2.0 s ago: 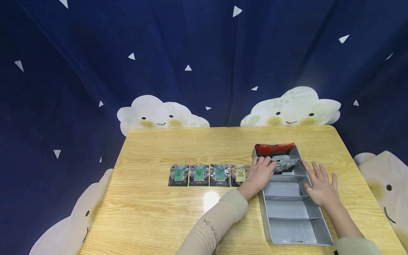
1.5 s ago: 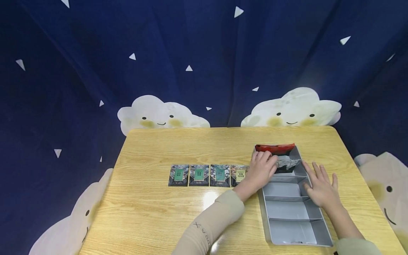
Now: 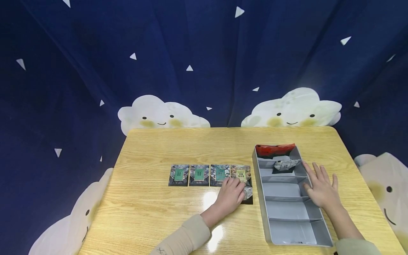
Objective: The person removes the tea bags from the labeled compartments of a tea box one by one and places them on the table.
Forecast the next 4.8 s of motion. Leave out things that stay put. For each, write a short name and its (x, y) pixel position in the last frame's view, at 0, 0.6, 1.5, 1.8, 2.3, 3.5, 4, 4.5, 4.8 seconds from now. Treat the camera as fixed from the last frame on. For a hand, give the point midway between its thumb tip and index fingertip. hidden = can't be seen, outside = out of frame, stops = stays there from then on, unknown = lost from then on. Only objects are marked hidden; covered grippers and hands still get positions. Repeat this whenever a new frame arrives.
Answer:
white and black tea bag: (286, 166) (286, 166) (286, 166) (286, 166) (286, 166) (286, 166) (294, 166) (294, 168) (294, 170)
left hand: (245, 187) (246, 191) (246, 190) (246, 190) (251, 175) (286, 162) (291, 165) (290, 167) (289, 168)

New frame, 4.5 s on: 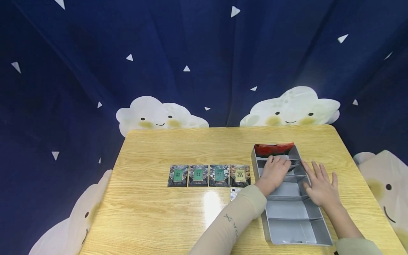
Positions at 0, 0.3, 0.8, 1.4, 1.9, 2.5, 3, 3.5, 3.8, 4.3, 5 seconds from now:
white and black tea bag: (293, 167) (293, 169) (291, 165) (283, 160) (258, 168) (228, 186) (218, 196) (218, 200) stops
left hand: (289, 166) (288, 167) (287, 163) (277, 159) (255, 165) (226, 182) (217, 188) (216, 188) (218, 188) (221, 190) (225, 192)

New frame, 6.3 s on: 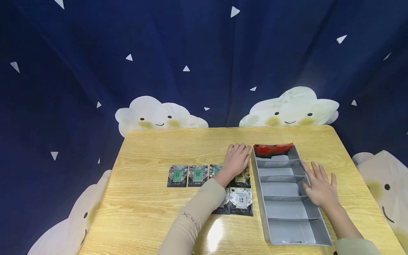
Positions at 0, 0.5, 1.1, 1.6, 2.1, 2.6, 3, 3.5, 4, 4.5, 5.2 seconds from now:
red and black tea bag: (264, 150) (264, 150) (269, 152) (270, 154) (274, 152) (264, 151) (231, 165) (201, 182) (197, 196) (198, 200) (198, 201)
left hand: (251, 151) (261, 144) (268, 151) (268, 153) (271, 149) (257, 147) (227, 159) (200, 176) (196, 186) (197, 188) (198, 189)

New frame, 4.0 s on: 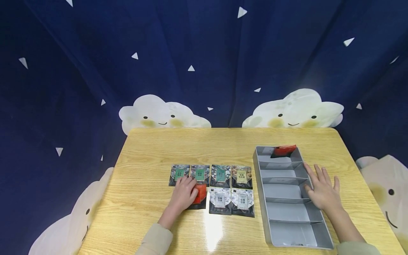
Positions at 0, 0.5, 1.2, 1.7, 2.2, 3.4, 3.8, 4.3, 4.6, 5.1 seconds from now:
red and black tea bag: (284, 151) (284, 151) (284, 151) (284, 151) (284, 151) (284, 151) (288, 150) (289, 156) (290, 159) (285, 156)
left hand: (198, 185) (199, 188) (200, 189) (202, 184) (232, 164) (280, 151) (284, 151) (282, 156) (281, 156) (278, 154)

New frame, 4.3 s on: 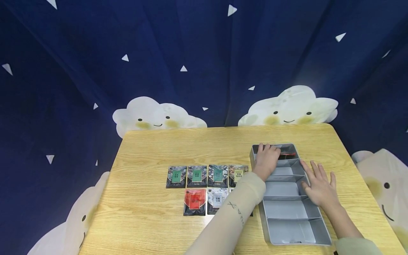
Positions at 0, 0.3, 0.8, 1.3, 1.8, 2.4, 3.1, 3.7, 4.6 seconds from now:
red and black tea bag: (286, 154) (286, 157) (281, 154) (272, 151) (238, 162) (195, 174) (170, 195) (172, 202) hidden
left hand: (279, 154) (278, 154) (274, 152) (264, 150) (230, 161) (189, 175) (165, 189) (168, 190) unknown

